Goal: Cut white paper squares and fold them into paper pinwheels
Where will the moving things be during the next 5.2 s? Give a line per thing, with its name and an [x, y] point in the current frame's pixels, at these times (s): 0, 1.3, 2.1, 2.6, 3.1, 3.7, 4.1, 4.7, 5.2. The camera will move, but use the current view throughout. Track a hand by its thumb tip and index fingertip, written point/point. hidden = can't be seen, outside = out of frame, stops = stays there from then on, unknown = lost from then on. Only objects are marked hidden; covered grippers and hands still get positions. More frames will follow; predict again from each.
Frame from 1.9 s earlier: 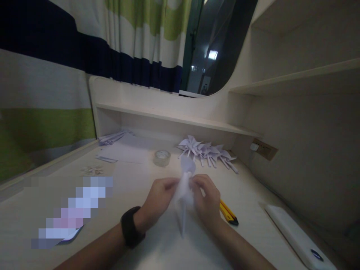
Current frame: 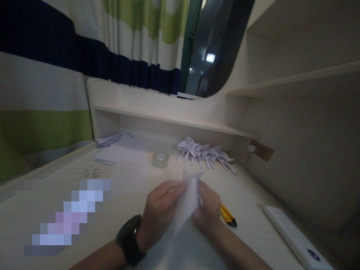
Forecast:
white paper pinwheel: [189, 197] [189, 199] [189, 190] [188, 191] [187, 187] [192, 191] [190, 192] stops
left hand: [184, 196]/[191, 188] [182, 199]/[185, 191] [178, 188]/[185, 180] [182, 187]/[186, 188] [181, 188]/[181, 197] [183, 190]/[187, 187] [184, 189]/[187, 190] [184, 189]/[187, 184] [184, 191]/[187, 182]
right hand: [194, 194]/[189, 189] [194, 200]/[188, 195] [197, 194]/[190, 191] [193, 191]/[188, 190] [189, 191]/[186, 189] [192, 194]/[189, 192] [190, 192]/[189, 196] stops

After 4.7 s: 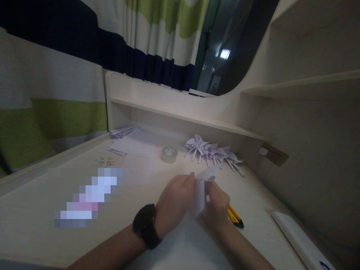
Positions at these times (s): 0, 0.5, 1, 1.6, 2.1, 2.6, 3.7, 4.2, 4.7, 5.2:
white paper pinwheel: [201, 190] [202, 191] [202, 191] [202, 192] [203, 191] [200, 184] [201, 156] [197, 159] [201, 161] [197, 160]
left hand: [195, 185]/[197, 180] [195, 187]/[198, 179] [196, 189]/[199, 181] [195, 191]/[199, 181] [196, 190]/[199, 182] [192, 182]/[198, 178] [191, 180]/[194, 182] [190, 181]/[194, 181] [198, 195]/[201, 188] [191, 192]/[194, 187]
right hand: [201, 189]/[200, 193] [202, 192]/[201, 192] [202, 192]/[200, 194] [201, 194]/[200, 196] [201, 194]/[198, 195] [205, 187]/[201, 184] [202, 179]/[200, 179] [210, 179]/[208, 174] [197, 182]/[195, 187] [213, 176]/[213, 168]

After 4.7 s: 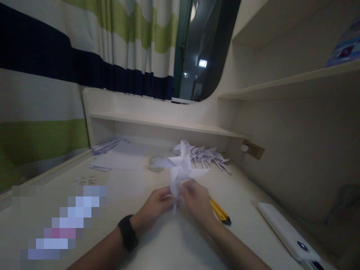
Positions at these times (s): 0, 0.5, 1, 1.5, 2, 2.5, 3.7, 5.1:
white paper pinwheel: [180, 166] [178, 165] [183, 163] [170, 152] [188, 149] [209, 152] stops
white paper sheet: [126, 185] [126, 185] [126, 185] [126, 185] [126, 185] [126, 185] [147, 183] [174, 193]
left hand: [181, 199]/[185, 192] [177, 197]/[180, 192] [180, 197]/[183, 195] [175, 179]/[176, 178] [179, 178]/[178, 175] [173, 202]/[177, 202] [166, 211]/[168, 197] [153, 174]/[152, 174]
right hand: [181, 187]/[179, 192] [195, 179]/[194, 170] [179, 193]/[175, 188] [175, 184]/[175, 185] [193, 175]/[192, 177] [208, 165]/[209, 167] [178, 171]/[175, 174] [184, 186]/[184, 187]

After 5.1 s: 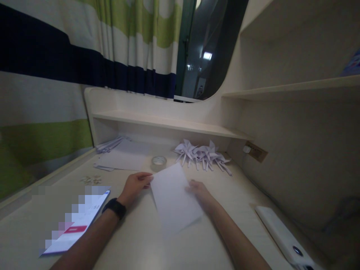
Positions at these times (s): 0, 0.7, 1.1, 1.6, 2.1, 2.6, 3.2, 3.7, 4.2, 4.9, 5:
white paper sheet: [175, 197] [177, 201] [175, 203] [169, 206] [168, 198] [166, 195] [178, 212] [182, 205] stops
right hand: [185, 189]/[185, 189] [186, 188]/[181, 185] [185, 192]/[179, 180] [183, 201]/[171, 193] [180, 193]/[171, 185] [173, 201]/[175, 178] [178, 188]/[181, 179] [184, 182]/[184, 183] [183, 184]/[186, 181] [182, 189]/[185, 179] [182, 190]/[185, 179]

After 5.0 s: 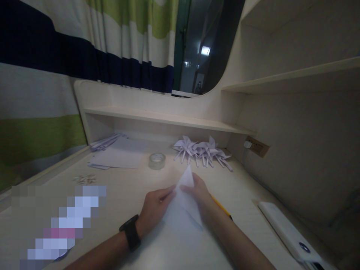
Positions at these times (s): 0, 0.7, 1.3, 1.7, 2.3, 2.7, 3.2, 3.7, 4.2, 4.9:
white paper sheet: [184, 205] [186, 210] [186, 209] [185, 210] [182, 207] [178, 208] [179, 209] [179, 210] [179, 209] [178, 200]
left hand: [175, 192]/[178, 186] [176, 197]/[180, 188] [175, 196]/[179, 188] [174, 195]/[180, 196] [176, 185]/[177, 186] [172, 187]/[175, 177] [170, 187]/[175, 177] [172, 187]/[176, 178] [172, 188]/[176, 178] [168, 185]/[171, 174]
right hand: [182, 187]/[185, 176] [184, 182]/[185, 177] [184, 181]/[186, 177] [183, 184]/[185, 179] [176, 181]/[178, 176] [173, 183]/[176, 177] [173, 182]/[176, 177] [175, 181]/[177, 177] [176, 180]/[177, 176] [172, 165]/[174, 166]

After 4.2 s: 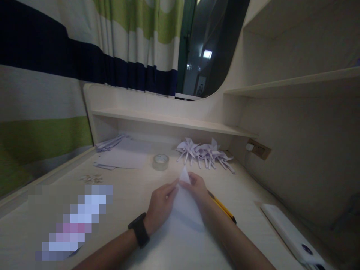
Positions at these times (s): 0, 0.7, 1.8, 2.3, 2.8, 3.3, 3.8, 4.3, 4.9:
white paper sheet: [184, 209] [183, 200] [176, 200] [176, 200] [175, 200] [175, 202] [174, 202] [173, 202] [169, 199]
left hand: [177, 188]/[180, 179] [174, 185]/[176, 175] [171, 181]/[169, 172] [171, 182]/[171, 174] [172, 181]/[170, 173] [172, 181]/[171, 174] [170, 180]/[169, 173] [169, 179]/[168, 173] [165, 175]/[163, 169]
right hand: [181, 181]/[182, 177] [177, 166]/[179, 168] [173, 165]/[172, 167] [174, 164]/[173, 166] [175, 162]/[174, 165] [175, 161]/[175, 165] [174, 164]/[175, 167] [172, 167]/[174, 172] [167, 172]/[171, 177]

